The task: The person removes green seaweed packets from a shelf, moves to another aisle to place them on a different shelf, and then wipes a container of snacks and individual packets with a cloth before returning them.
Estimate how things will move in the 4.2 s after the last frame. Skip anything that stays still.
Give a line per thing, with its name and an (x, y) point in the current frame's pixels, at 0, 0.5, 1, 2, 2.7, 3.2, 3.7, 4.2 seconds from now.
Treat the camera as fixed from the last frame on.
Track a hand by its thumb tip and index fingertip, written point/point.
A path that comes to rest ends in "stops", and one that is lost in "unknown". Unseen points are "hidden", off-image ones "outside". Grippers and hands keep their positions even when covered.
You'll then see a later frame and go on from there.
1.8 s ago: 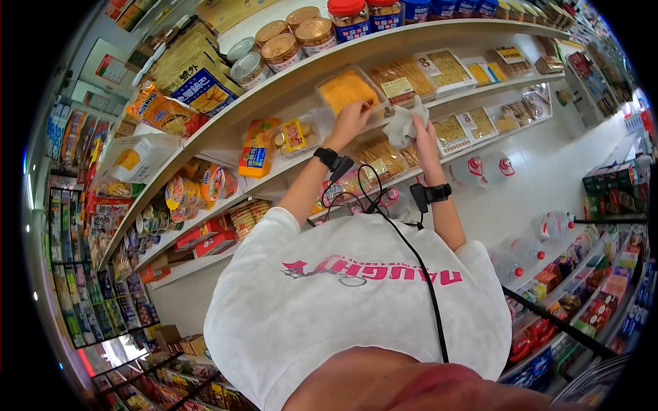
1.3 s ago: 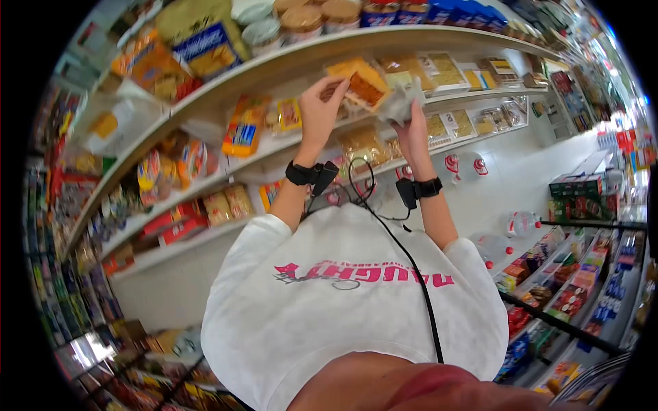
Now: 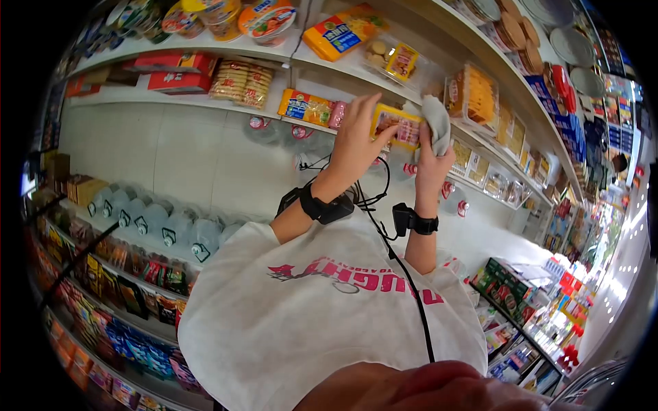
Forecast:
grey wiping cloth: (436, 122) (484, 161) (509, 228) (501, 203) (465, 127) (409, 86) (446, 107) (494, 119)
small yellow snack packet: (399, 128) (467, 183) (505, 216) (475, 206) (435, 141) (415, 73) (401, 59) (401, 59)
left hand: (397, 124)/(382, 97) (487, 202)/(490, 188) (510, 228)/(505, 212) (479, 215)/(466, 212) (434, 148)/(429, 150) (397, 84)/(404, 80) (387, 53)/(381, 52) (487, 123)/(487, 117)
right hand: (424, 127)/(423, 124) (482, 178)/(467, 165) (500, 235)/(511, 225) (499, 209)/(492, 196) (451, 139)/(450, 133) (409, 104)/(417, 80) (448, 125)/(466, 103) (496, 129)/(503, 123)

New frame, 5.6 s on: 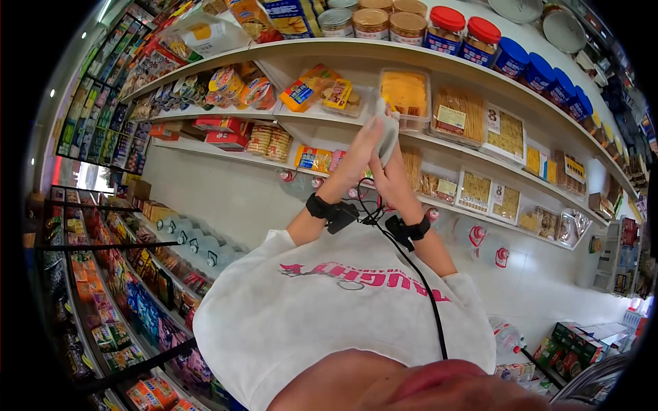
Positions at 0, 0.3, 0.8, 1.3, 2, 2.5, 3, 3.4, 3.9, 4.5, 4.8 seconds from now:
grey wiping cloth: (387, 136) (343, 115) (292, 146) (314, 150) (349, 153) (383, 152) (353, 123) (314, 100) (359, 100) (426, 110) (446, 120)
small yellow snack packet: (385, 106) (328, 145) (286, 164) (301, 174) (343, 153) (353, 178) (335, 123) (331, 89) (324, 90) stops
left hand: (378, 121)/(390, 119) (318, 154)/(328, 145) (268, 164)/(270, 158) (281, 174)/(291, 167) (338, 147)/(353, 152) (356, 175)/(357, 173) (330, 130)/(333, 127) (323, 96)/(326, 96) (317, 90)/(312, 84) (400, 108)/(400, 102) (401, 95)/(400, 90)
right hand: (373, 149)/(386, 117) (335, 127)/(339, 128) (283, 157)/(291, 154) (300, 165)/(310, 158) (339, 159)/(347, 146) (373, 157)/(379, 155) (341, 125)/(344, 124) (319, 111)/(317, 93) (352, 102)/(362, 99) (423, 108)/(425, 107) (448, 115)/(449, 112)

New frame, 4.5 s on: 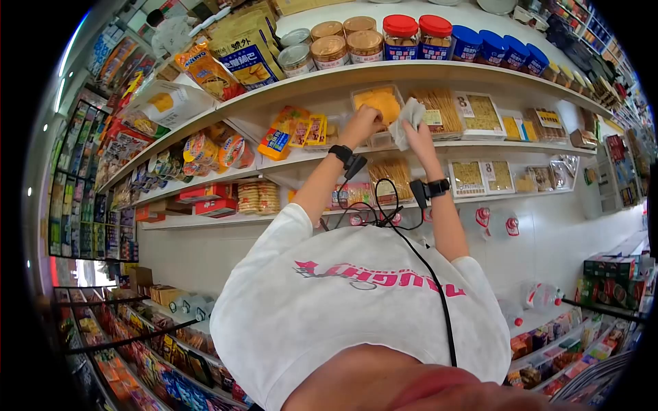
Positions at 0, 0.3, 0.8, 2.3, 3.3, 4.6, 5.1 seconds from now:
grey wiping cloth: (407, 119) (429, 122) (422, 109) (334, 156) (374, 189) (313, 127) (328, 138)
small yellow snack packet: hidden hidden (394, 123) (319, 174) (357, 211) (303, 129) (298, 128)
left hand: (381, 125)/(379, 120) (381, 114)/(379, 109) (376, 115)/(367, 109) (312, 173)/(317, 159) (359, 204)/(361, 201) (293, 133)/(293, 131) (296, 126)/(296, 128)
right hand: (405, 119)/(405, 117) (430, 118)/(428, 115) (416, 115)/(410, 115) (329, 158)/(332, 158) (368, 195)/(369, 194) (306, 135)/(315, 127) (320, 144)/(324, 141)

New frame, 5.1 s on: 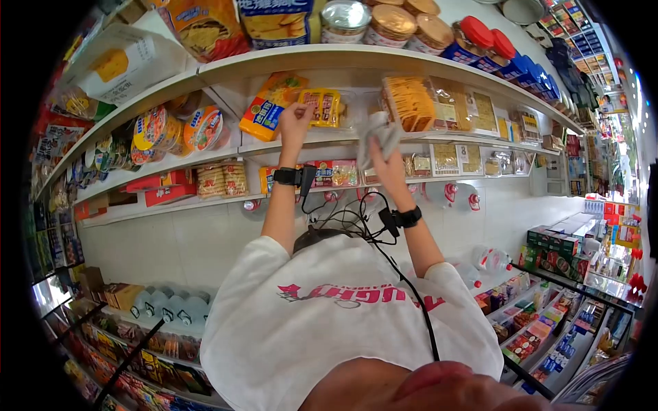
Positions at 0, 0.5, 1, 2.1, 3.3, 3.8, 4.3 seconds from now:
grey wiping cloth: (378, 137) (437, 121) (480, 139) (363, 178) (379, 165) (372, 165) (368, 150)
small yellow snack packet: hidden hidden (426, 116) (360, 151) (344, 190) (346, 172) (353, 132)
left hand: (313, 105)/(311, 107) (423, 121)/(422, 117) (436, 120)/(434, 115) (347, 151)/(362, 149) (348, 191)/(346, 189) (343, 173)/(330, 181) (343, 145)/(342, 143)
right hand: (370, 144)/(369, 138) (435, 124)/(436, 113) (482, 140)/(471, 131) (345, 179)/(350, 150) (360, 173)/(363, 164) (353, 171)/(357, 161) (348, 160)/(355, 153)

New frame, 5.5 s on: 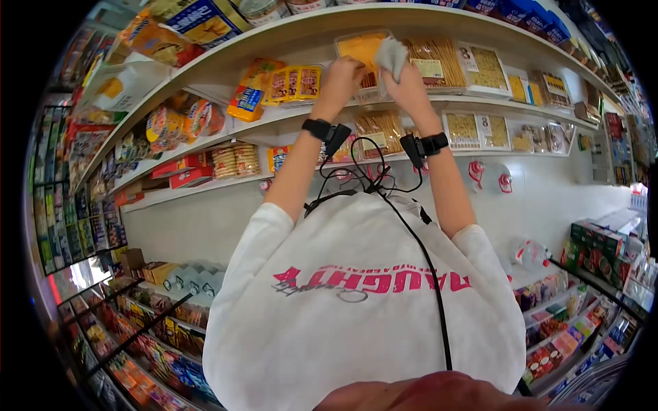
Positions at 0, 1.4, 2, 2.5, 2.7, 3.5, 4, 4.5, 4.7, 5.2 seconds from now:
grey wiping cloth: (391, 58) (344, 87) (293, 100) (287, 131) (319, 127) (373, 154) (332, 166) (312, 123) (278, 139) (287, 113)
small yellow snack packet: (366, 74) (302, 84) (248, 142) (246, 162) (269, 155) (346, 187) (319, 149) (260, 150) (234, 134) (256, 106)
left hand: (364, 71)/(362, 67) (303, 93)/(293, 85) (249, 132)/(265, 134) (260, 143)/(272, 148) (276, 139)/(279, 135) (354, 167)/(340, 163) (310, 139)/(334, 139) (275, 141)/(285, 139) (249, 129)/(257, 132) (270, 114)/(271, 109)
right hand: (384, 68)/(388, 62) (334, 91)/(336, 87) (288, 100)/(289, 102) (274, 142)/(282, 134) (301, 136)/(310, 128) (364, 161)/(362, 156) (323, 180)/(320, 155) (298, 125)/(302, 125) (267, 147)/(273, 142) (276, 123)/(285, 115)

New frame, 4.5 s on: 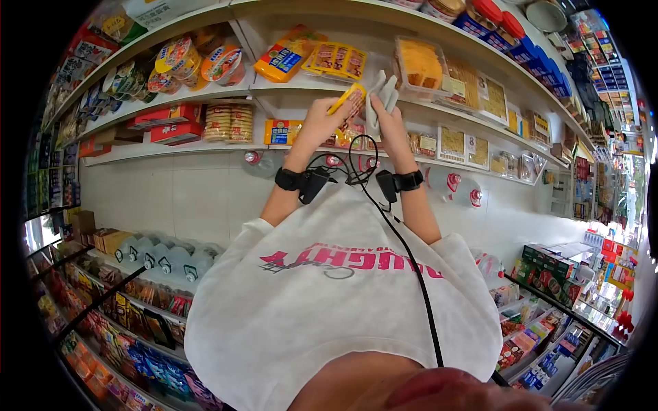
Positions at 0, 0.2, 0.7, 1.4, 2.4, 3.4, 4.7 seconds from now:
grey wiping cloth: (381, 100) (344, 103) (345, 83) (359, 88) (454, 106) (476, 102) (400, 72)
small yellow snack packet: (347, 104) (324, 82) (330, 70) (322, 53) stops
small yellow snack packet: hidden hidden hidden hidden (425, 75) (449, 68) (363, 86)
left hand: (353, 103)/(354, 105) (322, 82)/(323, 89) (322, 78)/(322, 74) (336, 58)/(330, 54) (425, 75)/(423, 69) (445, 63)/(440, 61) (359, 76)/(361, 80)
right hand: (372, 96)/(366, 98) (333, 106)/(333, 104) (332, 89)/(339, 84) (347, 95)/(351, 93) (461, 101)/(449, 97) (478, 106)/(471, 101) (389, 81)/(388, 83)

